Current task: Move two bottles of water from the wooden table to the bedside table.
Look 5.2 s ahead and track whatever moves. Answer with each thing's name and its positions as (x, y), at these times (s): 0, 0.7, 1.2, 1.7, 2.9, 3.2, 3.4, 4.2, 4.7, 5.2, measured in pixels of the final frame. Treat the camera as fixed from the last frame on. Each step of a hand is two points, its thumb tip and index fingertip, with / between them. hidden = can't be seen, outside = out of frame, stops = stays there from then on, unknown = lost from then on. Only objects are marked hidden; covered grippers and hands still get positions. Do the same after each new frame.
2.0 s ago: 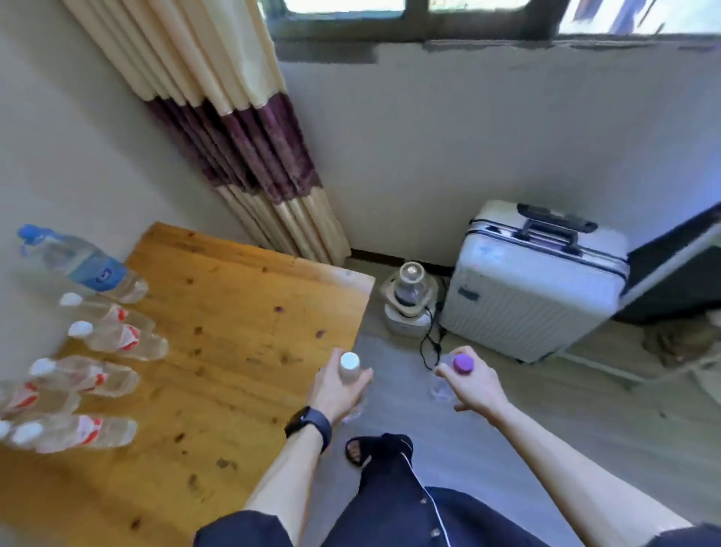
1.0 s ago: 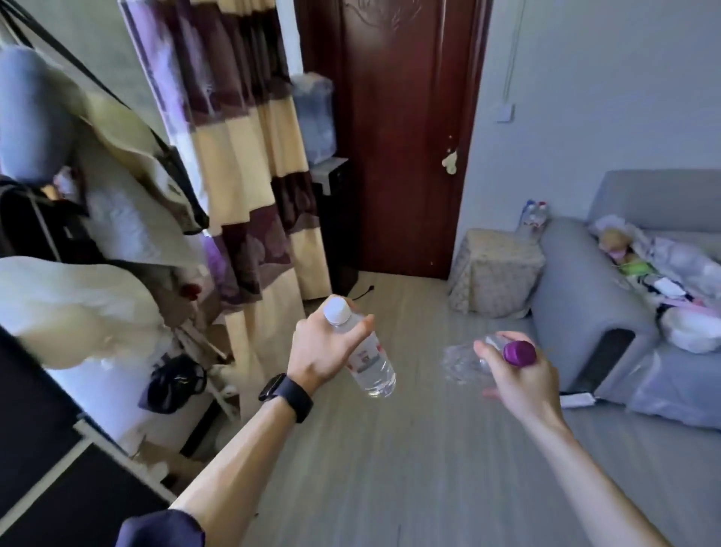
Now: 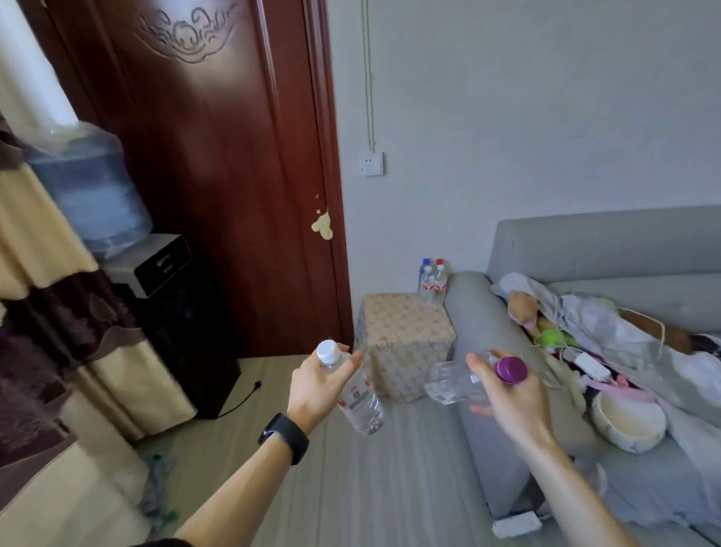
small white-capped water bottle: (353, 391) (379, 267) (414, 252) (419, 274) (428, 278) stops
purple-capped clear bottle: (471, 378) (440, 273) (454, 258) (448, 278) stops
left hand: (360, 353)/(353, 358) (389, 257)/(383, 264) (421, 252)/(412, 257) (428, 278)/(417, 283) (435, 284)/(423, 285) (440, 280)/(430, 283) (439, 282)/(429, 284) (438, 283)/(426, 283) (421, 274)/(416, 279) (363, 277)/(357, 282)
right hand: (466, 362)/(476, 360) (436, 264)/(445, 270) (448, 251)/(455, 258) (441, 275)/(448, 281) (438, 285)/(443, 289) (437, 282)/(440, 287) (437, 283)/(439, 288) (438, 288)/(442, 290) (439, 265)/(439, 271) (387, 238)/(382, 241)

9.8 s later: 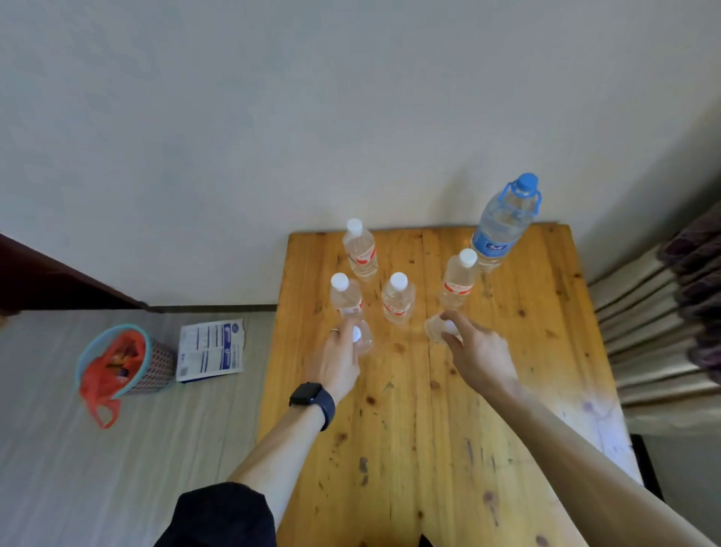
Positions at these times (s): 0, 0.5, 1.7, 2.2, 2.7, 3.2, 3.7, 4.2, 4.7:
small white-capped water bottle: (358, 335) (353, 425) (355, 423) (347, 436) (381, 506) outside hidden hidden hidden
small white-capped water bottle: (442, 327) (406, 422) (399, 431) (411, 465) outside outside hidden hidden hidden
left hand: (352, 345)/(355, 322) (338, 437)/(349, 422) (373, 440)/(366, 413) (351, 458)/(350, 437) outside/(392, 546) outside unknown
right hand: (447, 334)/(444, 317) (406, 431)/(412, 407) (373, 454)/(391, 417) (378, 479)/(404, 459) outside unknown

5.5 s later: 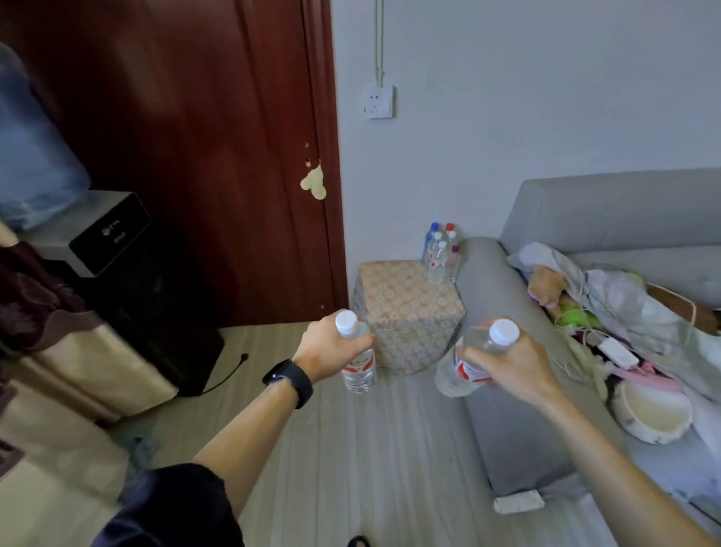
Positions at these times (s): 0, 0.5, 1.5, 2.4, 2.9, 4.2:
small white-capped water bottle: (356, 354) (394, 271) (399, 235) (400, 241) (403, 231) (406, 220)
small white-capped water bottle: (473, 360) (464, 291) (427, 245) (422, 251) (422, 242) (417, 228)
left hand: (371, 337)/(360, 334) (402, 278)/(392, 282) (406, 251)/(398, 255) (402, 264)/(397, 260) (404, 252)/(400, 250) (409, 239)/(399, 235)
right hand: (460, 354)/(473, 343) (451, 288)/(464, 282) (418, 254)/(425, 251) (418, 263)/(422, 258) (421, 250)/(426, 250) (419, 232)/(421, 227)

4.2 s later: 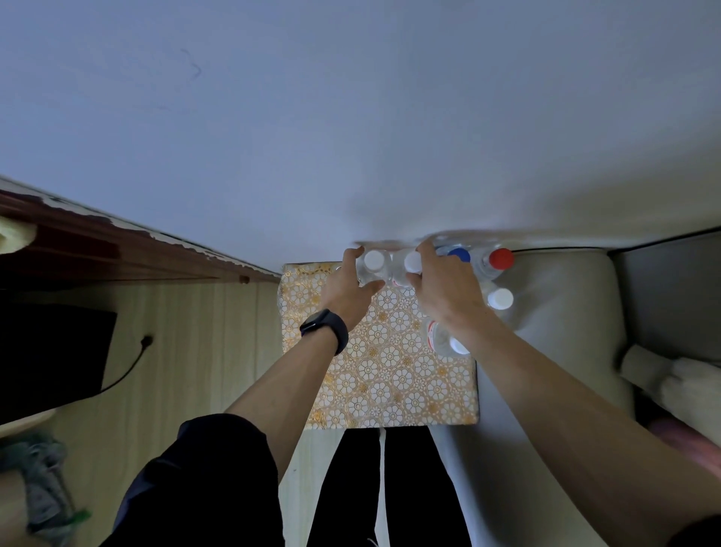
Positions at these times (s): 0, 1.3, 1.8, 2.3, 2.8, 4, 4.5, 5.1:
small white-capped water bottle: (373, 265) (350, 454) hidden hidden hidden hidden hidden hidden
small white-capped water bottle: (409, 265) (413, 457) hidden hidden hidden hidden hidden hidden
left hand: (383, 281)/(361, 251) outside unknown
right hand: (412, 268)/(424, 240) outside/(301, 533) unknown

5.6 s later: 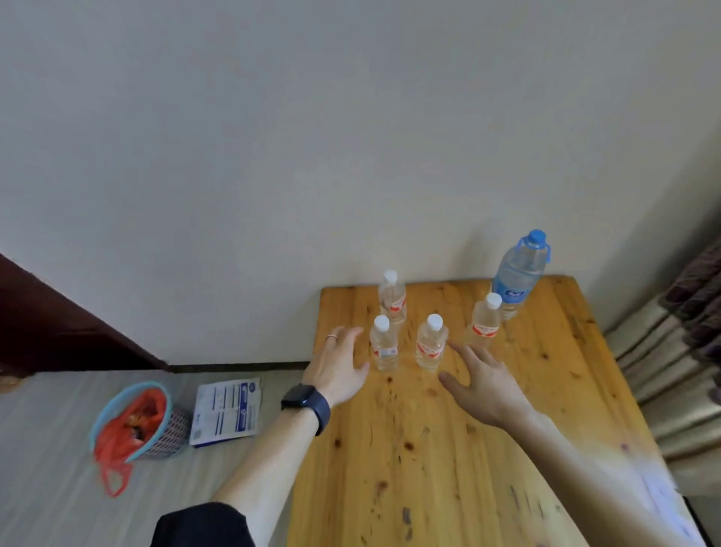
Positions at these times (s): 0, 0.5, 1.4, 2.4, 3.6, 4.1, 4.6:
small white-capped water bottle: (384, 343) (385, 355) (381, 468) (390, 476) hidden hidden hidden
small white-capped water bottle: (430, 342) (426, 355) (431, 473) (435, 478) hidden hidden hidden
left hand: (369, 357)/(362, 325) (377, 346)/(384, 331) (386, 471)/(378, 457) (406, 474)/(396, 455) unknown
right hand: (441, 372)/(451, 337) (429, 347)/(433, 339) (420, 471)/(438, 445) (411, 477)/(430, 459) unknown

